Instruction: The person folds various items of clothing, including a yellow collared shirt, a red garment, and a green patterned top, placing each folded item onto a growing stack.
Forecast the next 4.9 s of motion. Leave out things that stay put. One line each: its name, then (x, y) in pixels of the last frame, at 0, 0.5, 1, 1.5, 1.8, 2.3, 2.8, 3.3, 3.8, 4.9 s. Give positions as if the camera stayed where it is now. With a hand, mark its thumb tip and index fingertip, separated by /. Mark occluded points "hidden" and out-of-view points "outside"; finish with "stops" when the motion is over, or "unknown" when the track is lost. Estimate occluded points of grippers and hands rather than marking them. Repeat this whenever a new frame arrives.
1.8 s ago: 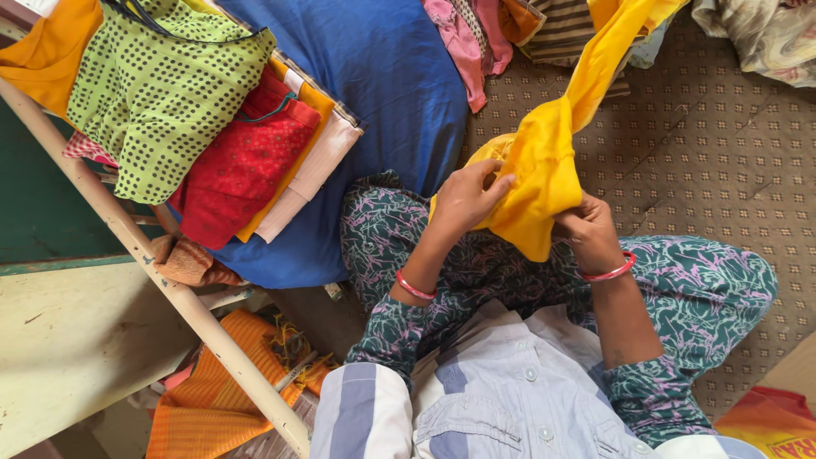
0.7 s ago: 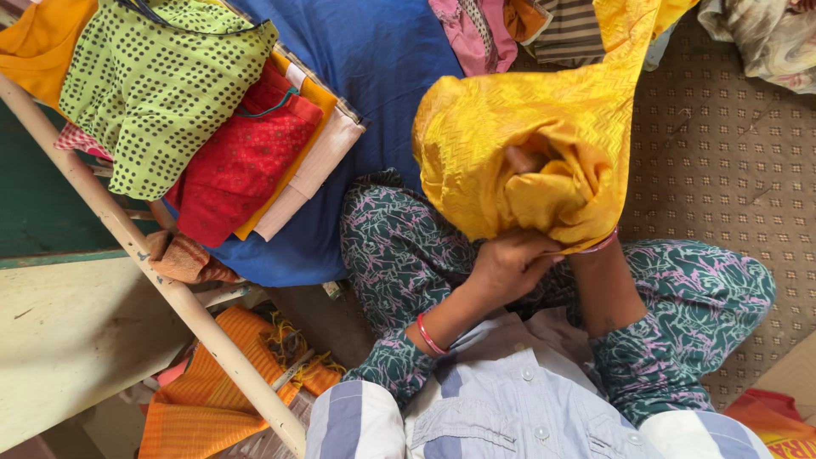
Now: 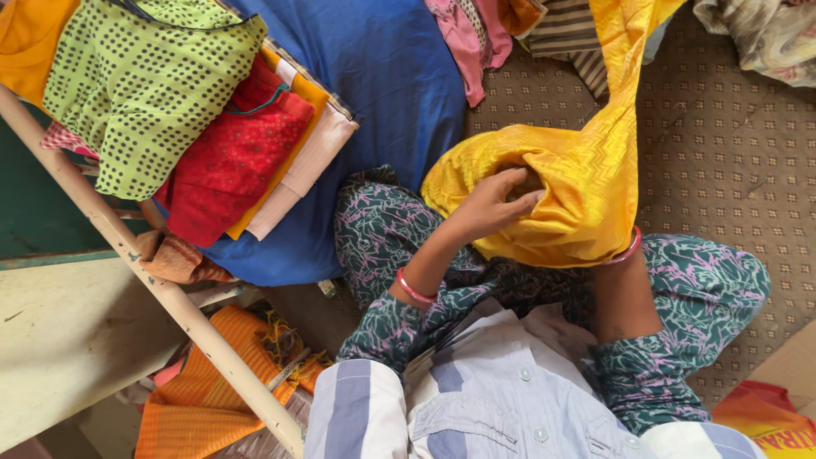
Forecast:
yellow blouse: (567, 185) (546, 170) (579, 169) (590, 182) (640, 177) (619, 174) (556, 141) (538, 151) (575, 160) (545, 171)
left hand: (543, 195)/(537, 188) (508, 177)/(505, 166) (483, 157)/(488, 169) (542, 176)/(547, 129) (568, 215)/(592, 178) (548, 179)/(564, 149) (565, 215)/(568, 203) (509, 170)/(518, 157) (509, 170)/(522, 118) (501, 193)/(510, 182)
right hand: (574, 169)/(547, 147) (622, 187)/(588, 181) (654, 179)/(651, 165) (645, 208)/(650, 146) (706, 206)/(729, 134) (703, 167)/(698, 146) (601, 217)/(584, 184) (648, 201)/(693, 147) (643, 163)/(640, 158) (602, 183)/(620, 156)

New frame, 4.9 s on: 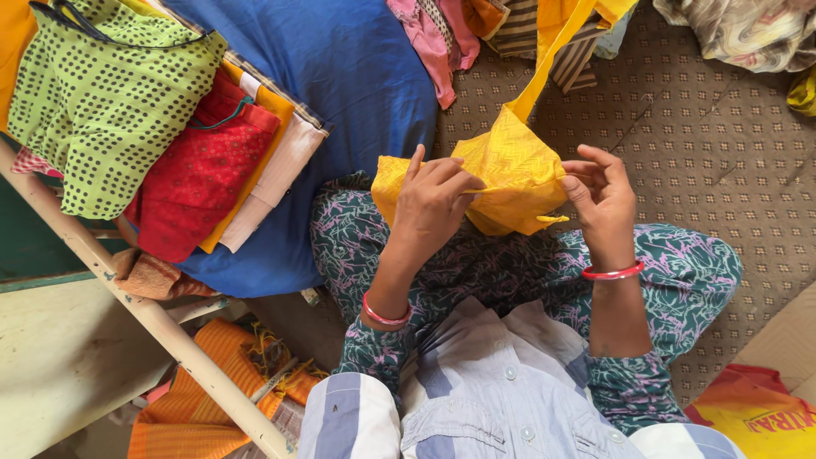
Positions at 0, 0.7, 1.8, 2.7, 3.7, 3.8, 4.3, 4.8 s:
yellow blouse: (510, 172) (511, 167) (540, 149) (553, 146) (509, 141) (510, 143) (509, 155) (553, 193)
left hand: (469, 197)/(476, 186) (478, 193)/(474, 163) (519, 139)/(521, 104) (565, 76)/(599, 33) (514, 167)/(520, 159) (507, 161)/(511, 155) (563, 223)/(561, 207) (574, 312)/(578, 301)
right hand: (566, 180)/(581, 152) (559, 182)/(566, 177) (516, 210)/(522, 193) (558, 226)/(557, 193) (564, 208)/(565, 192) (565, 212)/(566, 191) (577, 186)/(554, 169) (588, 176)/(563, 159)

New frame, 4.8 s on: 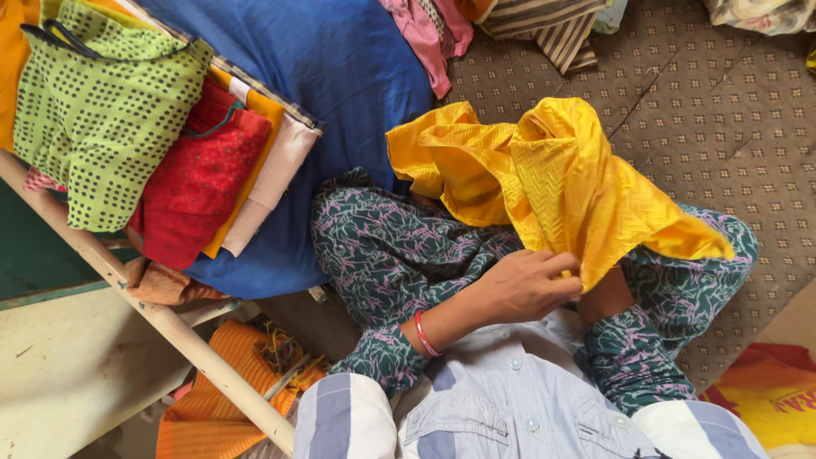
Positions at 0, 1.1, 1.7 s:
yellow blouse: (548, 179) (540, 161) (527, 169)
left hand: (568, 302)/(571, 292) (456, 137)/(453, 131) (481, 173)/(491, 151)
right hand: (588, 158)/(562, 141) (642, 152)/(607, 135) (626, 177)/(596, 145)

